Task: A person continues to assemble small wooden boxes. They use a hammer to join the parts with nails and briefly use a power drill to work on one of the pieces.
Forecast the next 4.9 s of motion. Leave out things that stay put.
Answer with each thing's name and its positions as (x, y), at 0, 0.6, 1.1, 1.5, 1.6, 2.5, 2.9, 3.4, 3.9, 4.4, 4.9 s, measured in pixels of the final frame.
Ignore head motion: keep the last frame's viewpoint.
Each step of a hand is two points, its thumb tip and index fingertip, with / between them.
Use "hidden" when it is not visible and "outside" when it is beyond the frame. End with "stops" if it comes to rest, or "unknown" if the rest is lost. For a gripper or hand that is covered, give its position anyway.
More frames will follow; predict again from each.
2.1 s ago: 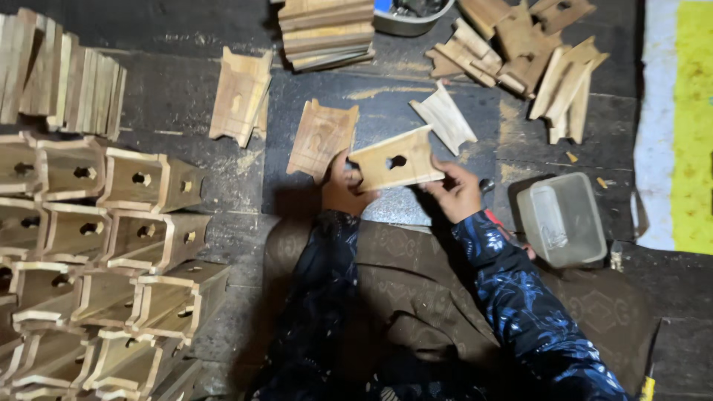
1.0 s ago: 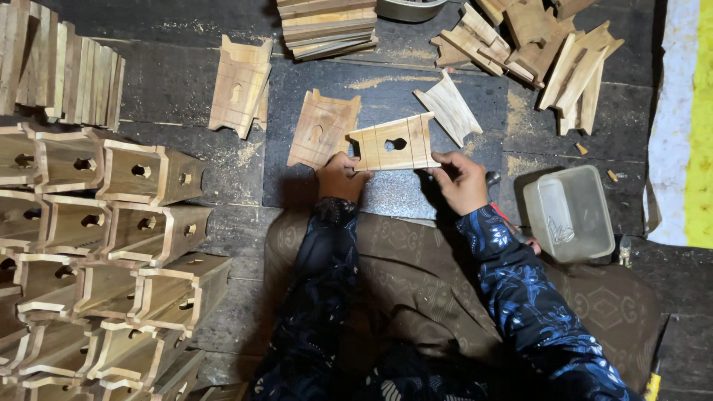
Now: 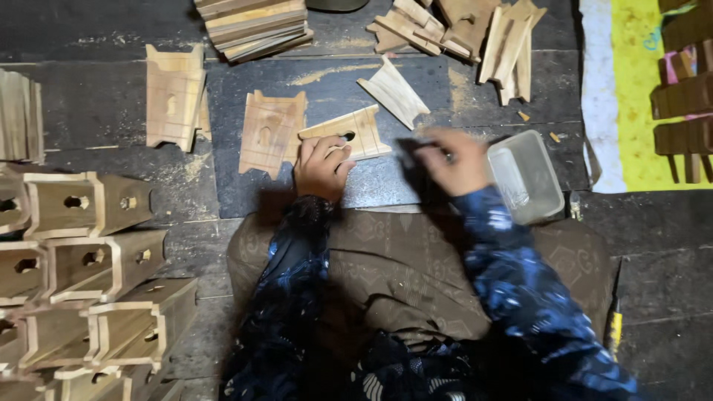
claw hammer with red and black handle: (450, 194) (450, 194) (450, 194) (450, 194) (450, 194) (450, 194) (450, 194) (450, 194) (439, 174) (440, 167) (403, 164)
right hand: (420, 149)/(423, 133) (509, 192)/(508, 184) (526, 169)/(525, 158) (440, 145)/(441, 143) (399, 146)/(403, 143) (369, 155)/(375, 159) (393, 162)/(394, 146) (388, 156)/(387, 147) (431, 164)/(446, 140) (431, 181)/(435, 163) (418, 179)/(410, 165)

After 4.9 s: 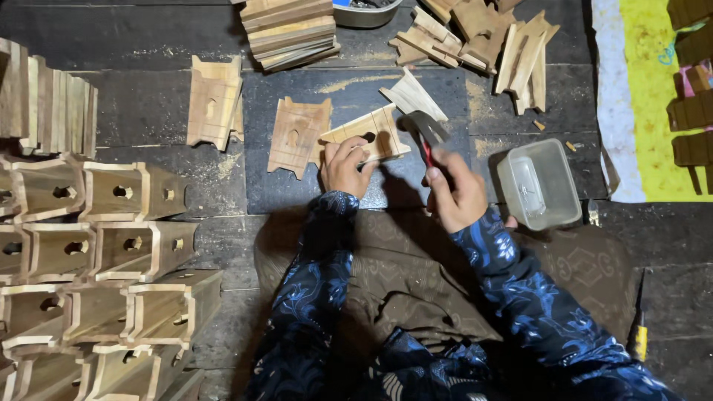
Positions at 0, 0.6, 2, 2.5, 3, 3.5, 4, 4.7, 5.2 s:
notched wooden box piece with keyhole cutout: (367, 136) (365, 133) (363, 135) (360, 138) (357, 140) (363, 134) (374, 130) (391, 135) (386, 131)
claw hammer with red and black handle: (428, 148) (421, 151) (408, 171) (407, 171) (453, 187) (456, 186) (456, 186) hidden hidden
left hand: (375, 164)/(366, 159) (372, 155)/(367, 154) (372, 155)/(367, 157) (372, 165)/(367, 159) (354, 161)/(359, 146) (353, 156)/(337, 152) (363, 161)/(348, 160) (373, 169)/(363, 162) (376, 170)/(365, 163)
right hand: (439, 168)/(432, 156) (436, 171)/(429, 166) (419, 184)/(414, 174) (412, 186)/(407, 177) (460, 208)/(452, 183) (526, 193)/(532, 180) (519, 171)/(520, 166) (402, 154)/(405, 149) (388, 153)/(381, 154)

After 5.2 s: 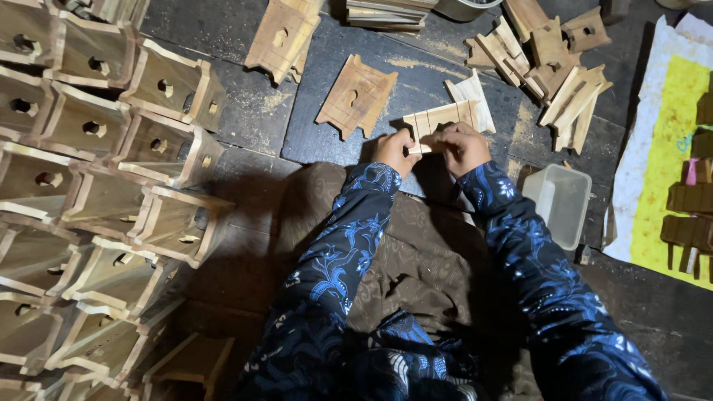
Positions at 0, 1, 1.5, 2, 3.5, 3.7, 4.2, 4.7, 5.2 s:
claw hammer with red and black handle: hidden hidden hidden hidden (472, 191) (487, 180) (446, 156) (469, 147) (440, 162)
right hand: (441, 142)/(435, 140) (434, 148)/(432, 132) (433, 148)/(433, 139) (434, 145)/(436, 134) (471, 229)/(486, 197) (491, 197)/(497, 185) (468, 184)/(467, 166) (487, 176)/(491, 151) (453, 182)/(453, 170)

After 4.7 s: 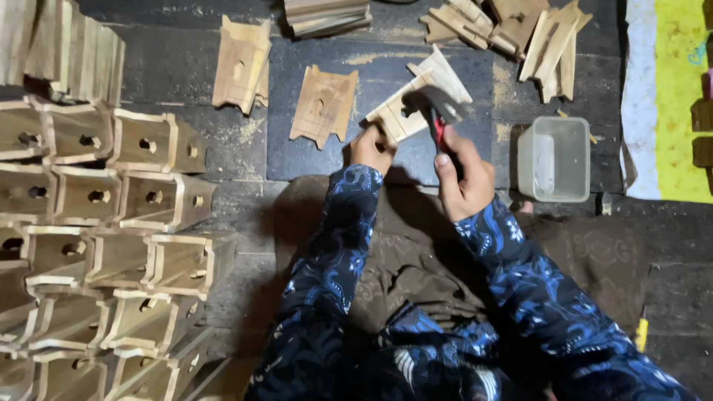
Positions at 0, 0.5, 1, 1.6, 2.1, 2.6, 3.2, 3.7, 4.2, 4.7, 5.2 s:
notched wooden box piece with keyhole cutout: (405, 113) (409, 109) (403, 112) (407, 110) (406, 109) (405, 106) (405, 107) (401, 121) (404, 141) (406, 136) (412, 135)
claw hammer with red and black handle: (438, 127) (419, 148) (438, 136) (430, 144) (425, 138) (418, 147) (425, 146) (458, 176) (460, 194) stops
left hand: (393, 146)/(385, 143) (389, 147)/(384, 144) (391, 145)/(384, 142) (393, 146)/(386, 142) (389, 143)/(383, 146) (387, 147)/(381, 144) (391, 134)/(380, 144) (381, 128)/(371, 115) (374, 124)/(367, 118) (383, 131)/(370, 131) (390, 136)/(375, 127)
right hand: (444, 156)/(442, 130) (422, 167)/(421, 156) (441, 166)/(440, 147) (433, 172)/(431, 157) (430, 162)/(425, 153) (422, 165)/(420, 157) (429, 168)/(425, 155) (470, 203)/(466, 180) (548, 159)/(554, 145) (534, 154)/(530, 138) (526, 152)/(523, 146)

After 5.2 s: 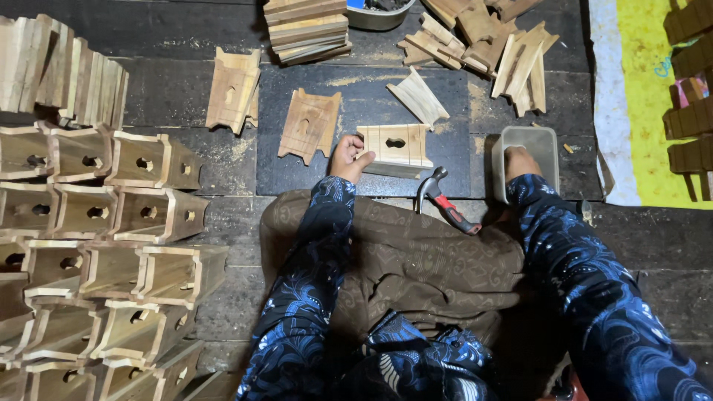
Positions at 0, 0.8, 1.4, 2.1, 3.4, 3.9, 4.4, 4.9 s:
notched wooden box piece with keyhole cutout: (394, 148) (400, 145) (400, 140) (399, 139) (394, 138) stops
claw hammer with red and black handle: (444, 204) (444, 204) hidden hidden (437, 194) (480, 141) (427, 146) (432, 148)
translucent plastic nail container: (526, 164) (521, 164) (506, 163) stops
left hand: (373, 150)/(360, 141) (378, 156)/(360, 138) (383, 157)/(370, 145) (384, 158)/(370, 146) (382, 154)/(366, 128) stops
right hand: (506, 162)/(504, 157) (539, 137)/(537, 128) (407, 157)/(408, 155) (403, 156)/(400, 157) (427, 225)/(440, 202) (464, 172)/(482, 123) (420, 179)/(423, 145) (424, 178)/(426, 150)

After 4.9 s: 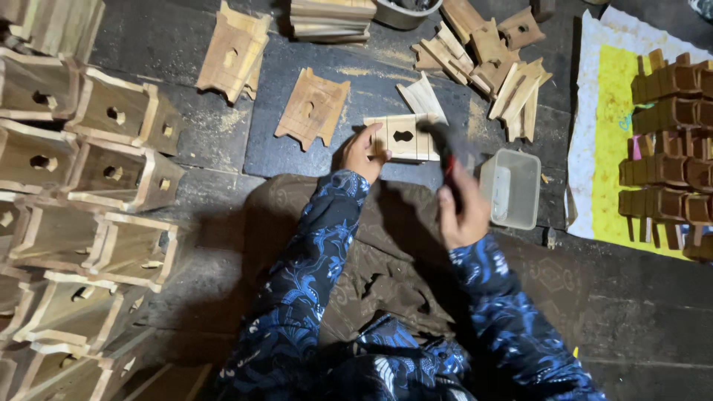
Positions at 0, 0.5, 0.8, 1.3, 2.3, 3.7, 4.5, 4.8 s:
notched wooden box piece with keyhole cutout: (403, 138) (404, 137) (404, 138) (402, 137) (400, 135) (377, 151) (373, 134) (371, 127)
claw hammer with red and black handle: (449, 162) (427, 161) (461, 162) (426, 162) (431, 162) (436, 169) stops
left hand: (388, 154)/(380, 124) (389, 151)/(383, 122) (387, 150)/(381, 125) (388, 152)/(379, 124) (390, 154)/(383, 131) (352, 134)/(343, 119) (407, 169)/(361, 130) (394, 159)/(356, 125)
right hand: (443, 191)/(452, 163) (428, 186)/(432, 165) (451, 196)/(459, 178) (429, 186)/(432, 166) (430, 185)/(431, 163) (398, 286)/(398, 293) (381, 176)/(379, 147) (423, 122)/(448, 101)

